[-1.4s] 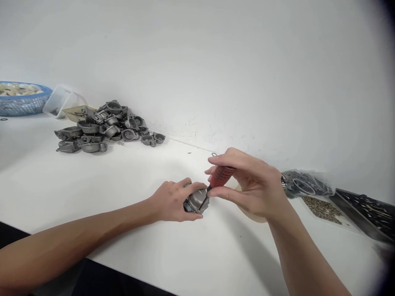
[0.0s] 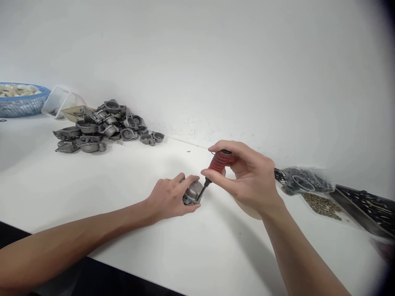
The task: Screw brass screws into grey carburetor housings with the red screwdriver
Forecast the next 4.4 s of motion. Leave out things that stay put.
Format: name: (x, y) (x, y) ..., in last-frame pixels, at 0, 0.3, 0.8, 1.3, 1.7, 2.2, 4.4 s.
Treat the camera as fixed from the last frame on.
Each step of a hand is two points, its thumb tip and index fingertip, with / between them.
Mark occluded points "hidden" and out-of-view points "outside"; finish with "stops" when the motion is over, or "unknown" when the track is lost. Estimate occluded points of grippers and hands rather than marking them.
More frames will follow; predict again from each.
red-handled screwdriver: (214, 169) (218, 171) (221, 170) (284, 185) (272, 192) stops
assembled grey carburetor housing: (193, 193) (193, 193) (193, 193) (195, 191) (194, 190) (203, 206) (321, 209)
left hand: (197, 204)/(195, 180) (197, 203)/(196, 179) (196, 204)/(197, 179) (197, 208)/(200, 175) (194, 208)/(193, 175) (194, 214)/(200, 195) (191, 207)/(199, 210)
right hand: (207, 172)/(210, 154) (219, 174)/(217, 152) (224, 173)/(224, 156) (284, 190)/(295, 183) (272, 192)/(271, 185) (206, 229)/(207, 191) (313, 201)/(340, 204)

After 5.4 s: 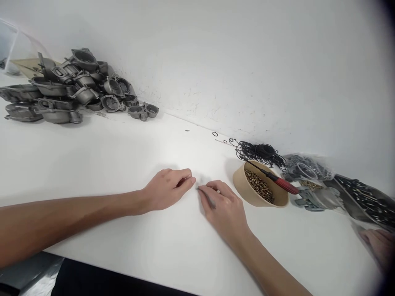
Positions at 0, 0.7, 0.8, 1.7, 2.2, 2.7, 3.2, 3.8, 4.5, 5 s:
small brass screw: (197, 188) (196, 191) (199, 192) (201, 203) (199, 204) (198, 207) (200, 204) (199, 205) (197, 205) (196, 208)
left hand: (192, 179)/(179, 189) (192, 184)/(190, 190) (194, 191)/(192, 196) (192, 199)/(192, 206) (188, 200)/(187, 208) (187, 204)/(190, 214) (194, 207)/(192, 213) (189, 204)/(192, 213) (184, 201)/(181, 209) (184, 202)/(179, 209)
right hand: (203, 190)/(198, 190) (202, 191)/(198, 191) (206, 193)/(202, 195) (207, 204)/(205, 205) (206, 204)/(203, 205) (206, 207)/(202, 208) (206, 204)/(204, 205) (206, 207)/(203, 207) (204, 206)/(203, 210) (203, 208)/(201, 213)

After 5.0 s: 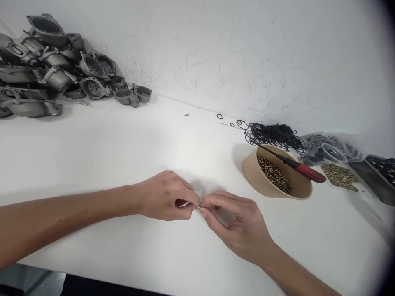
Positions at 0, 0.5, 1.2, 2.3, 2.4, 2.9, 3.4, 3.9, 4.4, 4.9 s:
small brass screw: (199, 207) (200, 204) (202, 200) stops
left hand: (185, 200)/(179, 209) (188, 198)/(186, 207) (196, 196)/(198, 200) (190, 196)/(184, 208) (189, 196)/(185, 208) (193, 193)/(193, 205) (191, 194)/(190, 206) (190, 196)/(194, 203) (202, 200)/(203, 197) (199, 207)/(199, 194)
right hand: (206, 207)/(205, 213) (206, 207)/(205, 210) (209, 202)/(207, 205) (209, 202)/(205, 206) (210, 204)/(205, 206) (209, 203)/(208, 202) (210, 202)/(208, 202) (209, 204)/(207, 206) (211, 203)/(211, 204) (210, 205)/(208, 208)

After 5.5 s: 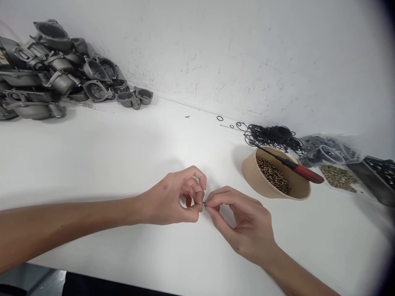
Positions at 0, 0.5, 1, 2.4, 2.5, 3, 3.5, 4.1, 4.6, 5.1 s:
left hand: (195, 212)/(204, 193) (196, 212)/(207, 196) (195, 214)/(205, 198) (203, 208)/(206, 201) (202, 210)/(206, 201) (199, 211)/(205, 202) (197, 211)/(208, 204) (197, 211)/(208, 203) (197, 211)/(209, 201) (195, 208)/(208, 207)
right hand: (211, 209)/(209, 209) (209, 212)/(208, 214) (209, 214)/(213, 219) (211, 212)/(225, 217) (211, 212)/(225, 217) (210, 212)/(223, 217) (211, 212)/(223, 217) stops

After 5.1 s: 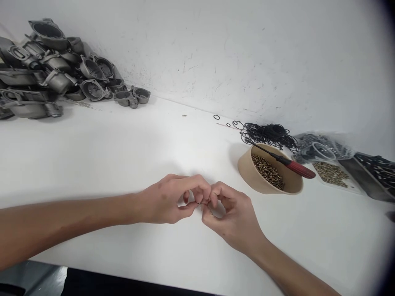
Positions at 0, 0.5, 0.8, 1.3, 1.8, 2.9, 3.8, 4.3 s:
small brass screw: (202, 203) (202, 205) (202, 205) (202, 204) (200, 199) (202, 192) (204, 198) (204, 200)
left hand: (192, 204)/(204, 202) (193, 201)/(203, 203) (193, 201)/(203, 203) (195, 201)/(205, 202) (194, 199)/(205, 195) (199, 193)/(201, 196) (195, 193)/(195, 203) (195, 205)/(192, 213)
right hand: (205, 208)/(217, 209) (206, 206)/(215, 208) (206, 206)/(216, 206) (204, 205)/(214, 203) (202, 200)/(205, 201) (209, 193)/(205, 199) (209, 200)/(207, 205) (205, 203)/(206, 210)

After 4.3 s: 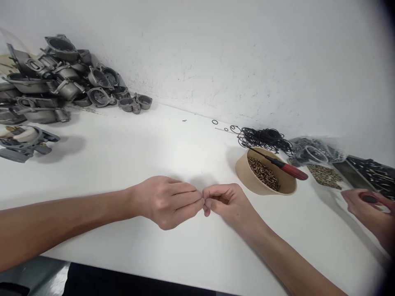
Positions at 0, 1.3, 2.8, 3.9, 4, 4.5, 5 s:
carburetor body with white float: (25, 142) (25, 142) (190, 176) (179, 170) (187, 172) (192, 173) (198, 194)
grey carburetor bowl cover: (144, 102) (144, 102) (144, 102) (147, 98) (156, 88) (228, 141) (225, 179)
left hand: (195, 204)/(192, 212) (179, 168)/(194, 156) (202, 195)/(200, 171) (189, 195)/(200, 165) (186, 196)/(196, 162) (193, 193)/(197, 159) (195, 209)/(203, 187)
right hand: (204, 203)/(205, 209) (208, 181)/(206, 182) (221, 173)/(215, 162) (135, 97)/(138, 92) (141, 84)/(146, 80) (236, 145)/(232, 122) (244, 213)/(235, 159)

